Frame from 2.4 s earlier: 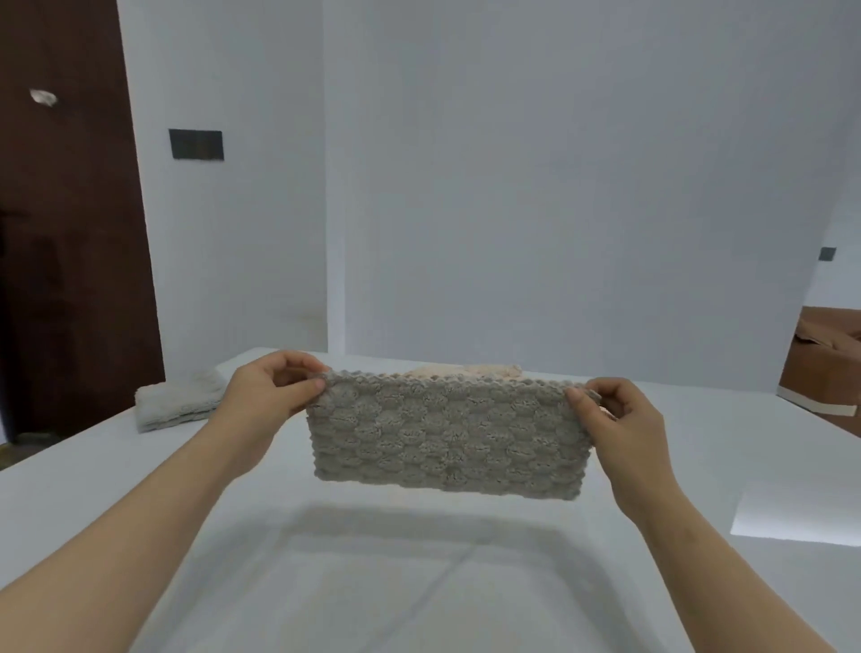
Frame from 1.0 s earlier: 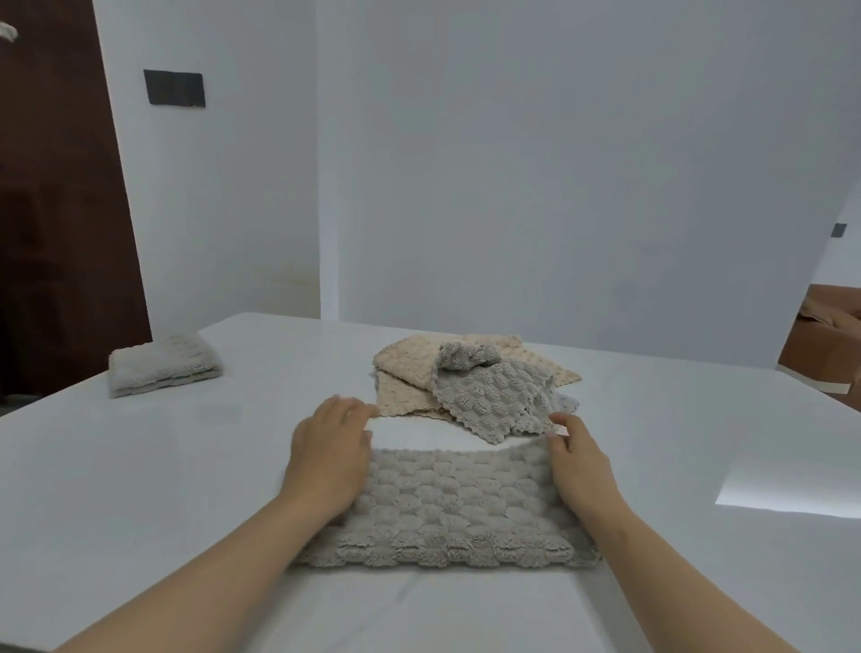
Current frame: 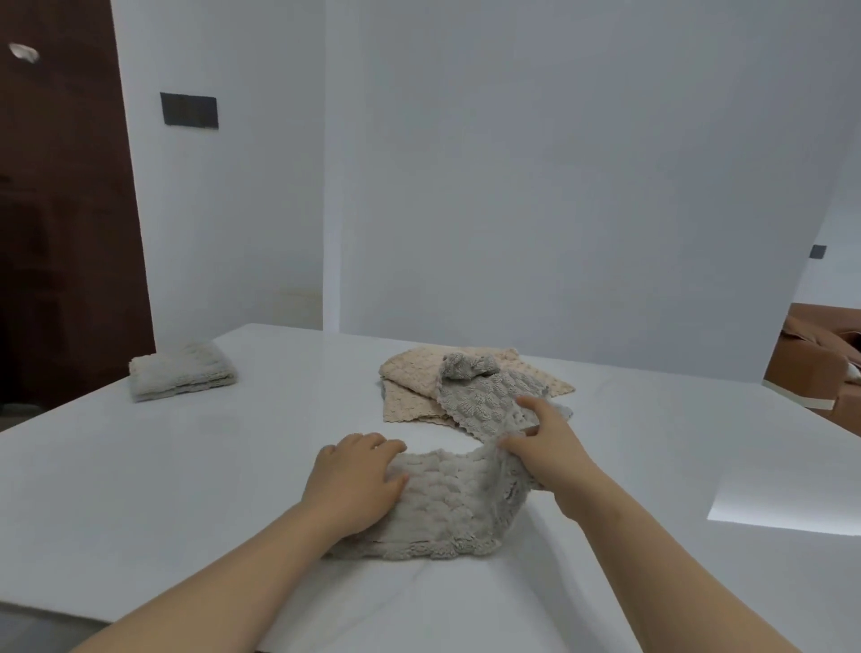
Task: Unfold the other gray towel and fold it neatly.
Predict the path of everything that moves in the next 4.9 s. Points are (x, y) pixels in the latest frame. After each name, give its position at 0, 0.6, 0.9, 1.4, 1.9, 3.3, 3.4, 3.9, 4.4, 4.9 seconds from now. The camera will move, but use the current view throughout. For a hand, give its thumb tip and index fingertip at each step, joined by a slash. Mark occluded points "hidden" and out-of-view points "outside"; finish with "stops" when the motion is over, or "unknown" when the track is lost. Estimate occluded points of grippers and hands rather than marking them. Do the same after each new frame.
gray textured towel: (441, 504) (374, 506) (371, 502) (384, 493) (375, 497) (471, 470) (505, 462) (713, 461) (828, 480) outside
left hand: (405, 459)/(407, 432) (298, 461)/(316, 462) (312, 454)/(326, 458) (368, 483)/(369, 455) (341, 495)/(360, 464) (462, 415)/(433, 408) (493, 407)/(462, 389) (719, 429)/(728, 411) (843, 457)/(847, 441) outside
right hand: (506, 437)/(509, 392) (353, 447)/(361, 406) (345, 449)/(353, 423) (377, 475)/(380, 445) (382, 480)/(380, 470) (509, 420)/(520, 432) (541, 420)/(550, 427) (798, 442)/(773, 427) outside outside

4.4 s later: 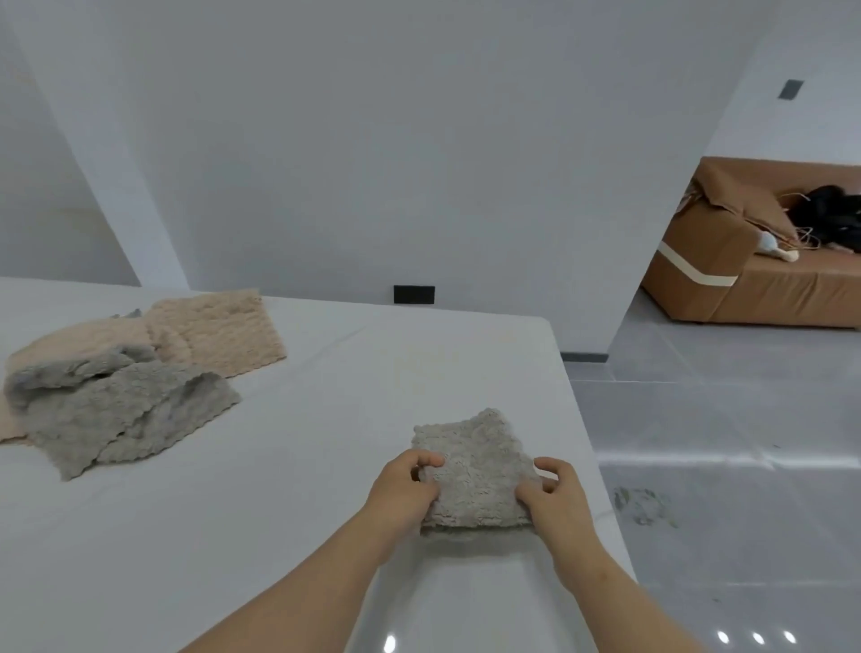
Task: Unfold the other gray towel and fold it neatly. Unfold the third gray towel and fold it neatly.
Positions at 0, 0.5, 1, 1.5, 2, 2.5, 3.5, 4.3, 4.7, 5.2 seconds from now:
gray textured towel: (475, 473) (532, 482) (525, 447) stops
gray textured towel: (114, 404) (114, 404) (114, 404) (114, 404) (116, 403) (66, 425) (21, 582) (9, 574) (30, 566) outside
left hand: (429, 484)/(443, 464) (506, 495)/(519, 463) (397, 450)/(405, 429) (126, 453)/(153, 433) (60, 452)/(84, 443) outside/(3, 467) outside outside outside outside
right hand: (514, 487)/(523, 460) (573, 496)/(574, 465) (459, 463)/(460, 430) (199, 467)/(214, 438) (102, 453)/(125, 431) (68, 493)/(75, 451) outside/(6, 543) outside (21, 498)/(56, 463) outside

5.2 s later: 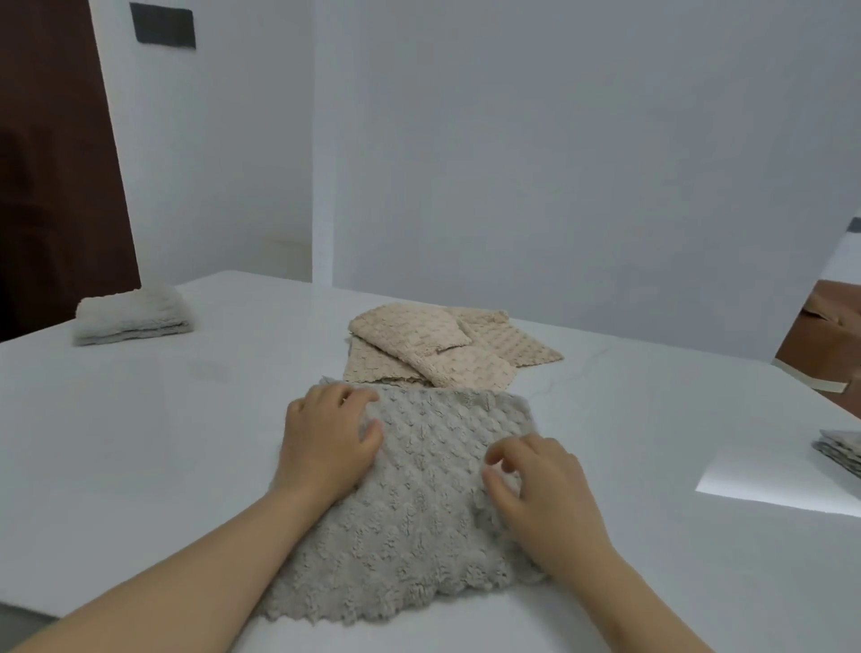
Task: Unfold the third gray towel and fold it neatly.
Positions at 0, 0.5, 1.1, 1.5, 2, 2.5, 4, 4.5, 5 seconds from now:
gray textured towel: (420, 498) (426, 473) (435, 478) (431, 479) (427, 485) (430, 506) (425, 466) (426, 467) (427, 456)
left hand: (380, 414)/(380, 398) (392, 593)/(411, 516) (315, 499)/(334, 497) (324, 490)/(315, 471) (301, 448)/(304, 457) (313, 452)/(312, 463) (327, 391)/(328, 380) (338, 411)/(333, 407) (332, 390)/(326, 397)
right hand: (477, 466)/(469, 454) (428, 573)/(446, 558) (578, 533)/(552, 512) (560, 477)/(557, 497) (553, 470)/(567, 496) (562, 477)/(566, 498) (520, 429)/(521, 429) (522, 434)/(522, 439) (535, 420)/(530, 423)

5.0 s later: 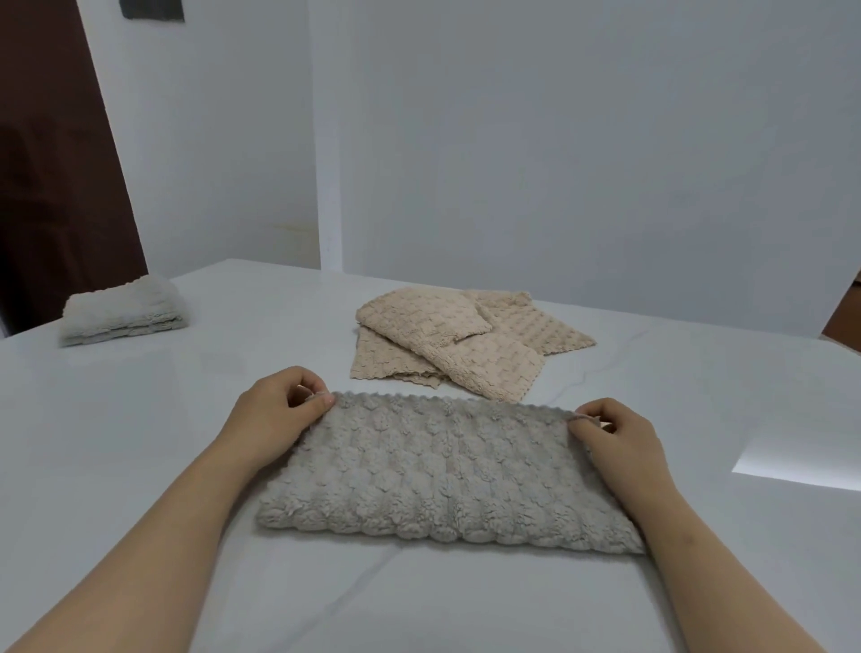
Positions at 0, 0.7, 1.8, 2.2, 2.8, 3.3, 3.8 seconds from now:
gray textured towel: (447, 469) (447, 469) (471, 461) (478, 458) (433, 464) (354, 469) (367, 459)
left hand: (335, 392)/(329, 400) (337, 380)/(343, 385) (453, 433)/(451, 395) (483, 460)/(466, 414) (377, 404)/(387, 388) (307, 418)/(325, 411) (330, 439)/(339, 455)
right hand: (573, 421)/(567, 425) (565, 415)/(558, 411) (582, 440)/(592, 453) (587, 454)/(611, 467) (497, 376)/(495, 382) (358, 419)/(352, 414) (401, 427)/(389, 416)

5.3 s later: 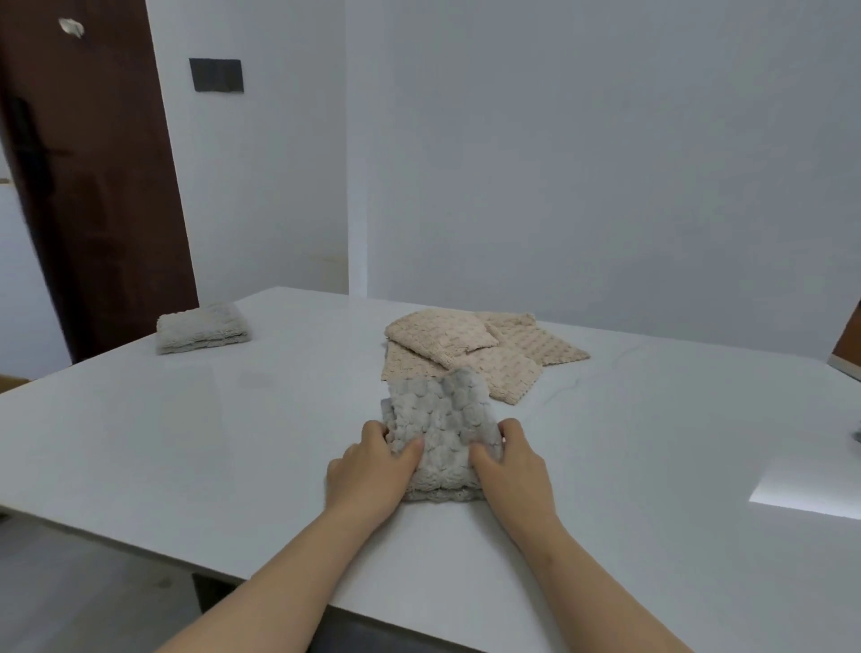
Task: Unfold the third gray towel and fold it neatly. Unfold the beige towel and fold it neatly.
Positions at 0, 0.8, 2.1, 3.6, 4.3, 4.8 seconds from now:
gray textured towel: (441, 436) (606, 386) (635, 339) stops
left hand: (416, 430)/(389, 437) (573, 394)/(582, 380) (607, 348)/(605, 339) (439, 386)/(444, 384) (437, 385)/(443, 372) (481, 401)/(470, 342)
right hand: (473, 440)/(483, 442) (637, 406)/(646, 388) (662, 357)/(663, 348) (502, 390)/(503, 379) (510, 376)/(504, 381) (485, 360)/(481, 367)

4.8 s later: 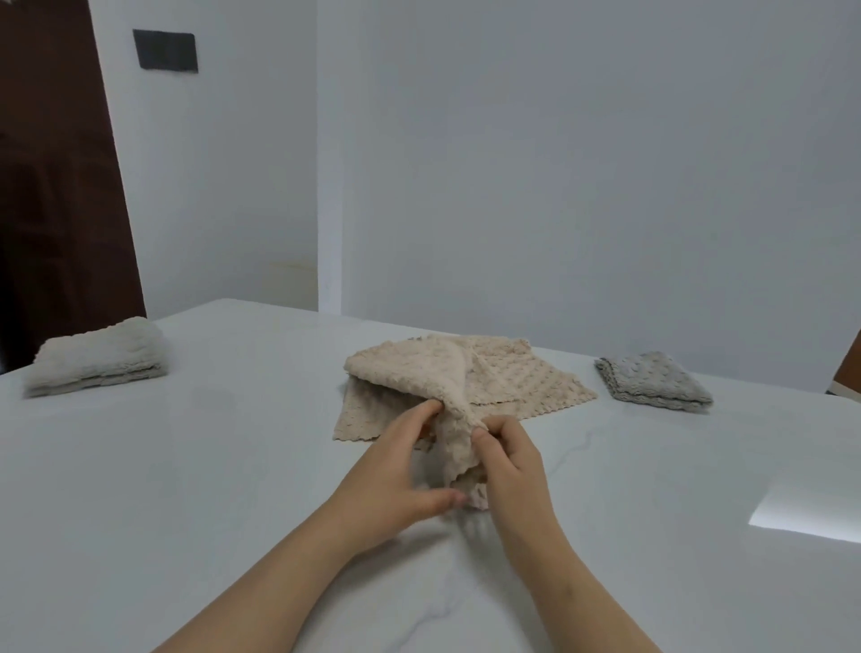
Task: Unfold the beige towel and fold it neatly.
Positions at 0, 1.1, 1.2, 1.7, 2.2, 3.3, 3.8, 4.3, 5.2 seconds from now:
beige textured towel: (433, 388) (424, 434) (424, 441) (465, 464) (443, 508) (445, 522) (454, 540) (459, 531) (457, 531)
left hand: (467, 488)/(454, 397) (404, 477)/(402, 434) (403, 504)/(411, 463) (372, 413)/(378, 405) (438, 551)/(419, 463) (409, 480)/(422, 460) (385, 473)/(369, 444) (385, 451)/(408, 425) (398, 478)/(393, 436)
right hand: (474, 425)/(468, 438) (505, 467)/(500, 482) (519, 461)/(513, 475) (584, 424)/(577, 439) (451, 576)/(480, 457) (527, 521)/(514, 454) (553, 507)/(549, 495) (580, 489)/(564, 464) (560, 496)/(545, 472)

